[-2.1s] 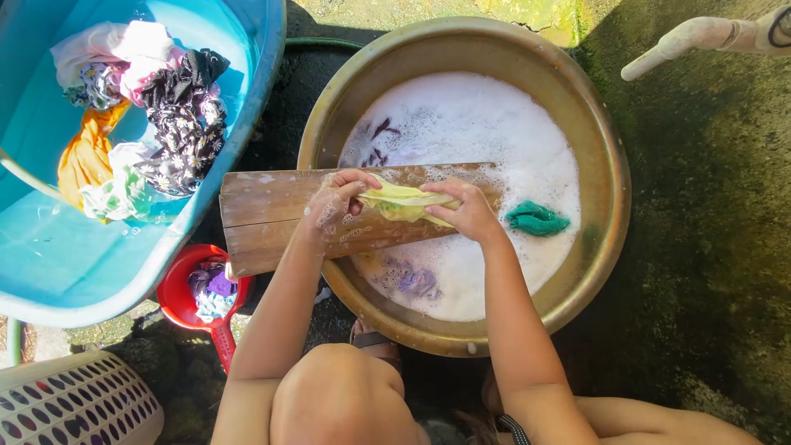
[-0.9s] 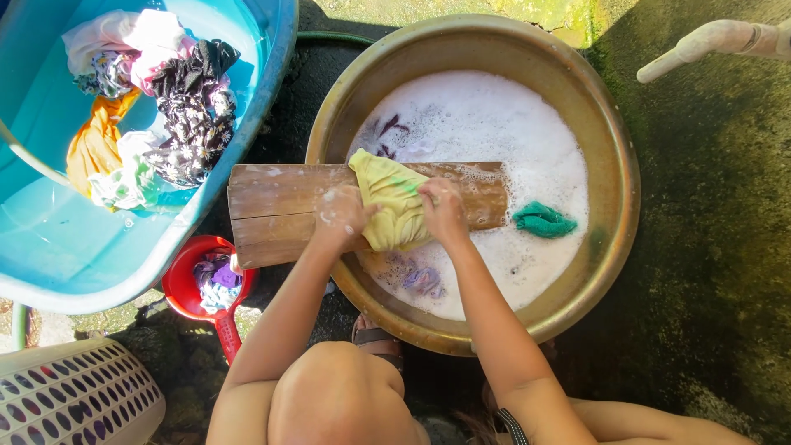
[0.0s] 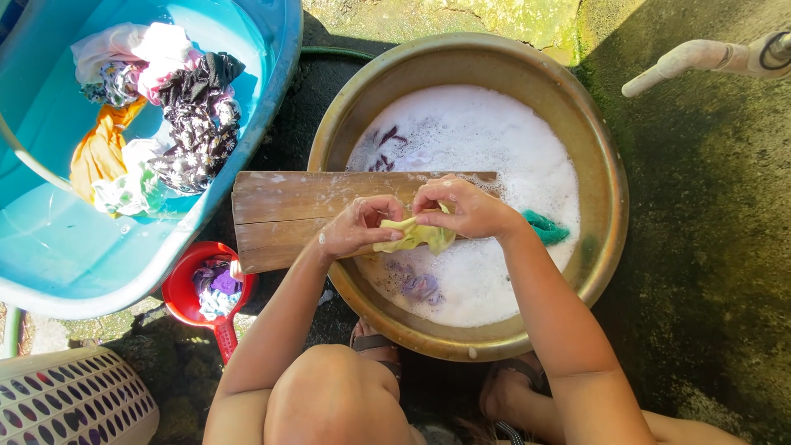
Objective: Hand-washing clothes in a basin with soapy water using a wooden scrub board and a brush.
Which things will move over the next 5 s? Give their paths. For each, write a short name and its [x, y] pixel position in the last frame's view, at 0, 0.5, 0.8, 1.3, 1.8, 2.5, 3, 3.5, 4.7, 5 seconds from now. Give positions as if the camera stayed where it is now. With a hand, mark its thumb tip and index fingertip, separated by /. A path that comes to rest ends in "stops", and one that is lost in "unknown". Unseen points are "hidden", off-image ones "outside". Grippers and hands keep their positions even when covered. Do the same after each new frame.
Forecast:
pale yellow underwear: [415, 232] [422, 223] [422, 222] [418, 207] [415, 203] [407, 202] [407, 207] [422, 190] [417, 206] [408, 200]
green scrubbing cloth: [545, 227] [545, 227] [545, 227] [545, 227] [489, 194] [432, 175] [436, 161] [408, 198] [454, 157] [445, 174]
left hand: [400, 238]/[400, 225] [408, 245]/[400, 233] [386, 239]/[370, 231] [381, 209]/[377, 189] [385, 234]/[385, 226] [369, 237]/[372, 224] [369, 241]/[373, 228] [371, 236]/[376, 224] [369, 239]/[373, 231] [366, 234]/[369, 227]
right hand: [420, 223]/[421, 217] [444, 214]/[448, 209] [474, 233]/[492, 222] [495, 197]/[518, 164] [485, 191]/[502, 195] [422, 193]/[425, 183] [433, 177]/[436, 164] [406, 212]/[412, 191] [438, 171]/[451, 170] [437, 189]/[444, 188]

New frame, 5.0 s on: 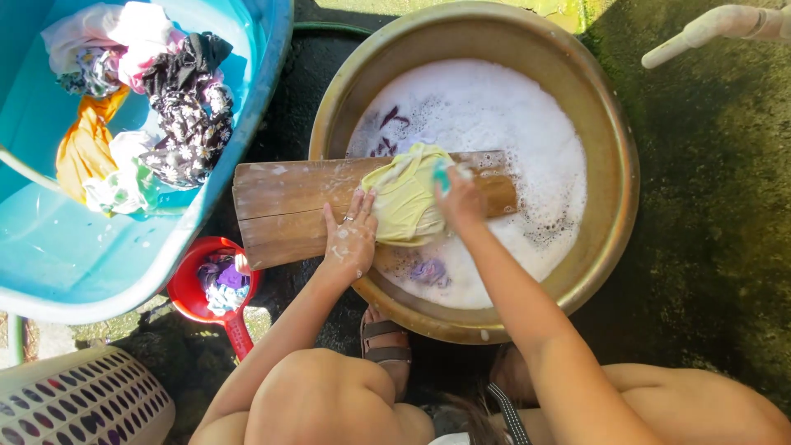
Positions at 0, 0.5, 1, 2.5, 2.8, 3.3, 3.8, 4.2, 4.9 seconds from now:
pale yellow underwear: [407, 195] [408, 198] [426, 185] [428, 210] [433, 158] [423, 185] [416, 193] [416, 198] [414, 192]
green scrubbing cloth: [441, 177] [433, 180] [400, 194] [496, 252] [510, 198] [441, 210] [478, 178] [471, 176] [492, 184]
left hand: [364, 232]/[368, 224] [364, 235]/[370, 222] [366, 232]/[379, 204] [427, 191]/[447, 176] [425, 159]/[434, 107] [391, 229]/[384, 203] [386, 241]/[378, 232] [385, 245]/[378, 237] [385, 203]/[396, 185]
right hand: [436, 182]/[444, 180] [429, 185]/[438, 179] [396, 201]/[401, 185] [502, 225]/[447, 206] [519, 170]/[489, 173] [425, 211]/[426, 197] [463, 175]/[469, 175] [457, 185]/[462, 184] [481, 185]/[485, 172]

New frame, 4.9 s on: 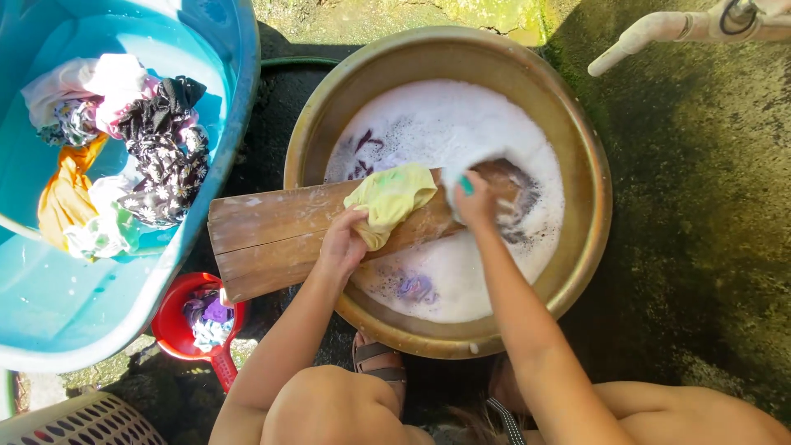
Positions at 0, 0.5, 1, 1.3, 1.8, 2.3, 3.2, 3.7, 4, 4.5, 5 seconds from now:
pale yellow underwear: [391, 200] [380, 226] [411, 234] [417, 201] [473, 250] [477, 247] [422, 244] [451, 239] [438, 231] [442, 224] [436, 272]
green scrubbing cloth: [466, 185] [411, 189] [514, 187] stops
left hand: [364, 214]/[373, 195] [368, 247]/[356, 235] [410, 230]/[401, 223] [394, 150]/[401, 155] [436, 220]/[440, 215] [471, 212]/[479, 207] [433, 198]/[454, 205] [442, 214]/[440, 219] [409, 195]/[435, 188] [421, 168]/[428, 181] [487, 287]/[452, 277]
right hand: [459, 188]/[461, 175] [407, 192]/[411, 184] [415, 244]/[396, 183] [436, 189]/[429, 182] [461, 236]/[464, 227] [486, 179]/[481, 181] [466, 207]/[442, 205] [465, 189]/[458, 207] [431, 206]/[432, 197] [469, 185]/[455, 190] [440, 200]/[426, 205]

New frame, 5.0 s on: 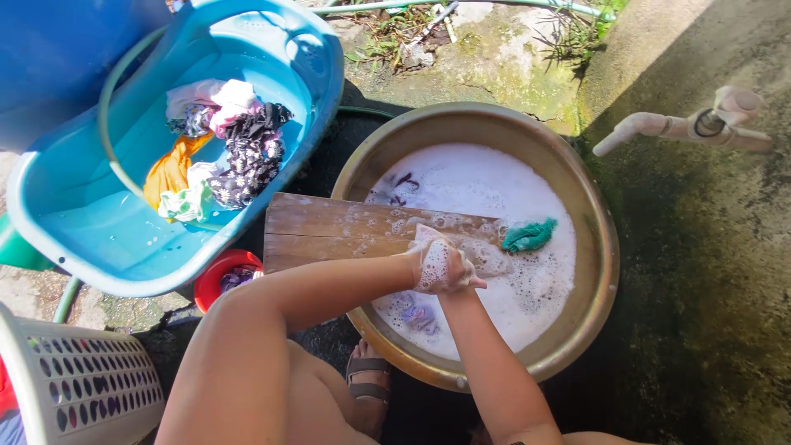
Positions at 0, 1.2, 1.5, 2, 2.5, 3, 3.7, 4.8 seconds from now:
pale yellow underwear: [440, 262] [214, 176] stops
white garment with pink trim: hidden [415, 292] [453, 290] [456, 258] [439, 248] [466, 211] [457, 255] [439, 226]
left hand: [480, 287]/[453, 277] [414, 285]/[418, 277] [445, 303]/[451, 265] [435, 228]/[436, 234] [449, 212]/[450, 231] [445, 239]/[442, 223] [410, 207]/[407, 193] [389, 190]/[387, 181]
right hand: [463, 225]/[450, 227] [412, 303]/[415, 284] [455, 283]/[453, 281] [490, 274]/[500, 272] [481, 189]/[481, 210] [540, 168]/[524, 203] [504, 249]/[513, 238] [441, 239]/[451, 234]

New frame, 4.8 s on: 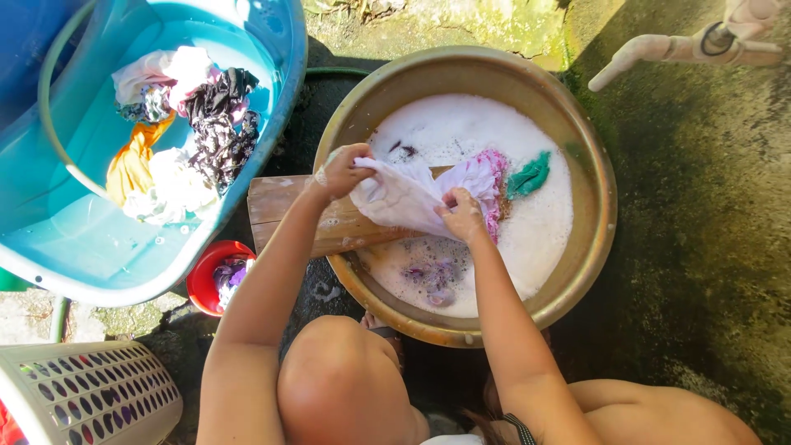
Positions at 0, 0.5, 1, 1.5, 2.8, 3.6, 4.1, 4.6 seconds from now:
green scrubbing cloth: [529, 176] [529, 176] [529, 176] [529, 176] [529, 176] [529, 176] [529, 176] [502, 142]
white garment with pink trim: [433, 198] [466, 204] [536, 212] [482, 230] [600, 253] [558, 254] [432, 214] [420, 213]
left hand: [374, 171]/[369, 161] [466, 170]/[456, 185] [495, 185]/[506, 175] [462, 248]/[467, 239] [497, 174]/[496, 143] [478, 238]/[487, 209] [366, 216]/[356, 212] [352, 235]/[347, 234]
right hand: [436, 209]/[445, 202] [478, 162]/[476, 155] [620, 197]/[626, 197] [488, 256]/[489, 251] outside/[774, 252] [678, 221]/[693, 226] [459, 146]/[470, 100] [494, 149]/[517, 131]

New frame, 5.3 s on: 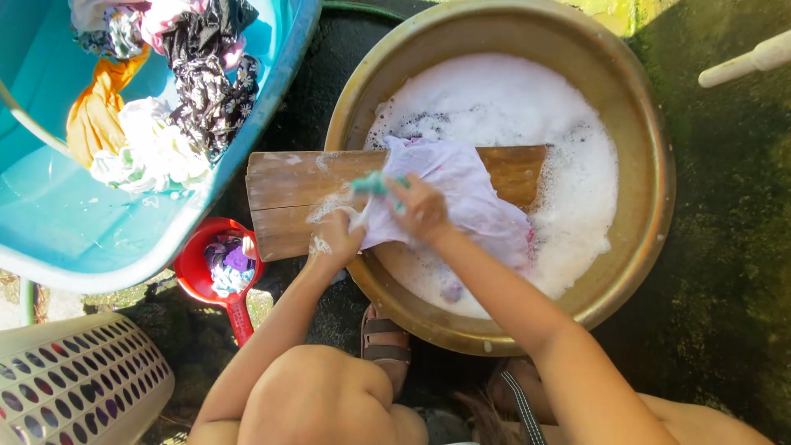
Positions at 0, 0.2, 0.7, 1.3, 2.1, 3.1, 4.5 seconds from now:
green scrubbing cloth: [377, 185] [386, 174] [398, 179] [373, 220] [605, 229] [645, 237] [645, 237]
white garment with pink trim: [451, 201] [449, 208] [444, 196] [451, 212] [445, 220] [506, 240] [494, 213]
left hand: [364, 233]/[352, 224] [365, 228]/[351, 225] [362, 238]/[347, 236] [359, 232]/[347, 233] [353, 230]/[339, 221] [569, 221]/[586, 213] [409, 207]/[405, 192]
right hand: [389, 199]/[386, 180] [390, 188]/[392, 171] [418, 191]/[415, 170] [390, 224]/[388, 202] [595, 227]/[622, 224] [571, 258]/[578, 240] [635, 132]/[635, 125]

